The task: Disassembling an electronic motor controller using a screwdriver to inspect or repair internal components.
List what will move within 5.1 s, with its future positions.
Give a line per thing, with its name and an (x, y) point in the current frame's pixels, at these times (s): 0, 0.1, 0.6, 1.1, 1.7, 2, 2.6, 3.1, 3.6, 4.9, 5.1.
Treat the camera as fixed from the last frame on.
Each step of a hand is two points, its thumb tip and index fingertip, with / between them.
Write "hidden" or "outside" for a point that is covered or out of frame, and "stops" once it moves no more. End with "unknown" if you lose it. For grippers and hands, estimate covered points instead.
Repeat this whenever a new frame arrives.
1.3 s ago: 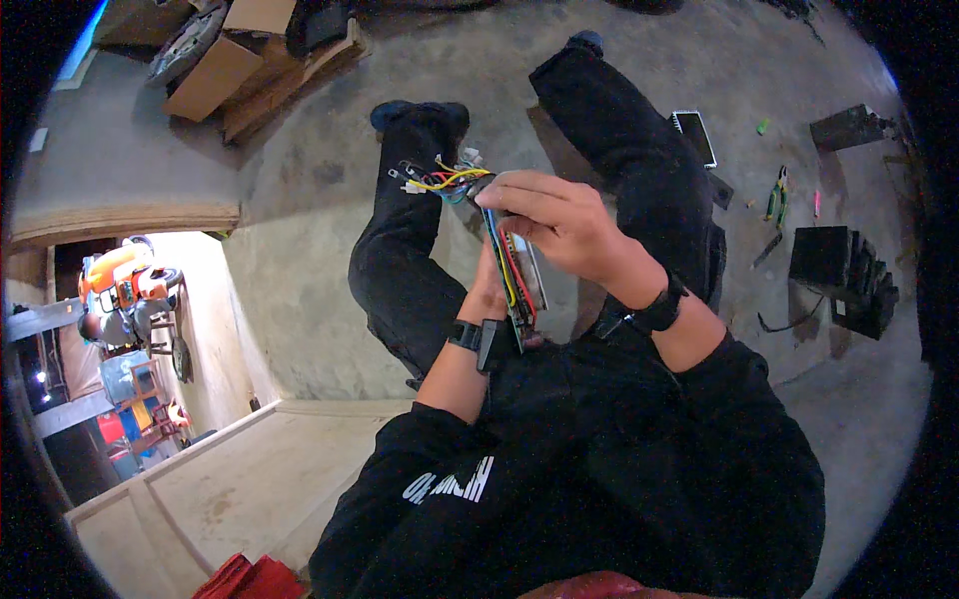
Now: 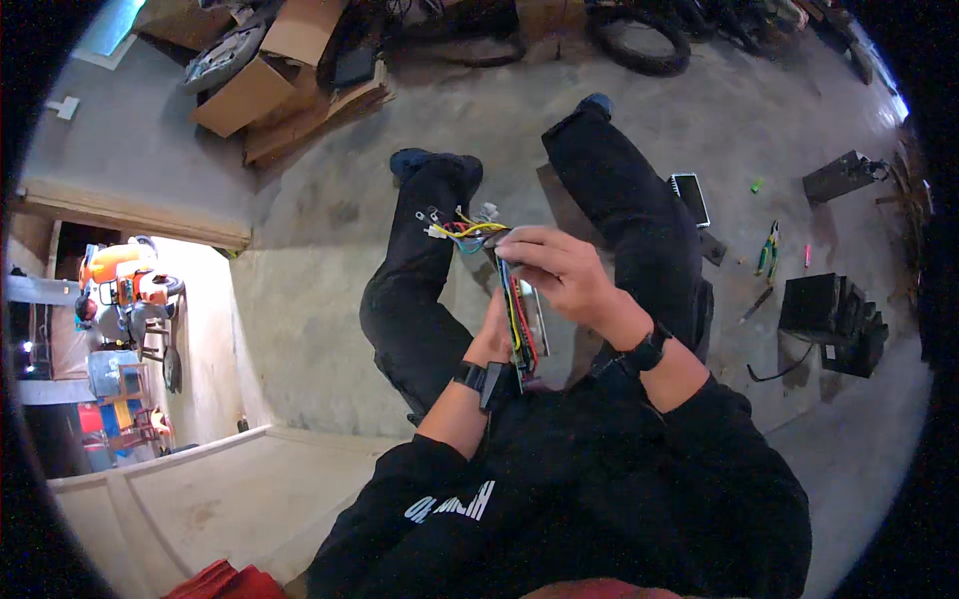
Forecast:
right hand: (517, 278)/(500, 254) (519, 272)/(504, 248) (510, 272)/(493, 246) (514, 275)/(495, 245) (510, 269)/(492, 239) (519, 272)/(500, 243) (512, 276)/(497, 245) (523, 258)/(511, 222) (529, 275)/(497, 243) (532, 278)/(494, 245) (540, 270)/(511, 242)

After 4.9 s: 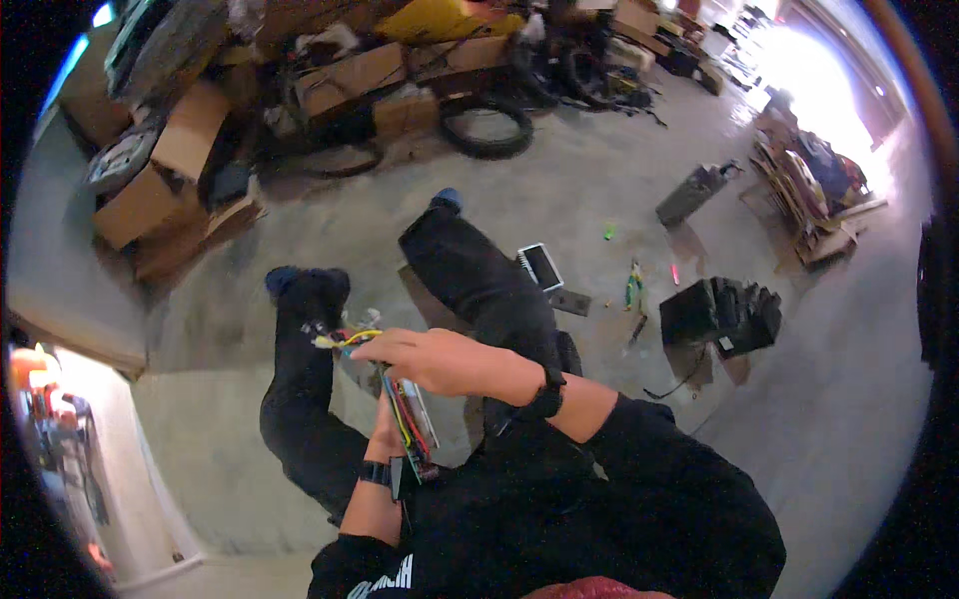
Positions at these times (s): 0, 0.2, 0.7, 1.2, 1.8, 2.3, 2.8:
right hand: (400, 372)/(362, 349) (407, 364)/(377, 343) (404, 362)/(393, 331) (418, 364)/(387, 342) (398, 384)/(387, 352) (410, 357)/(384, 334) (405, 359)/(390, 334)

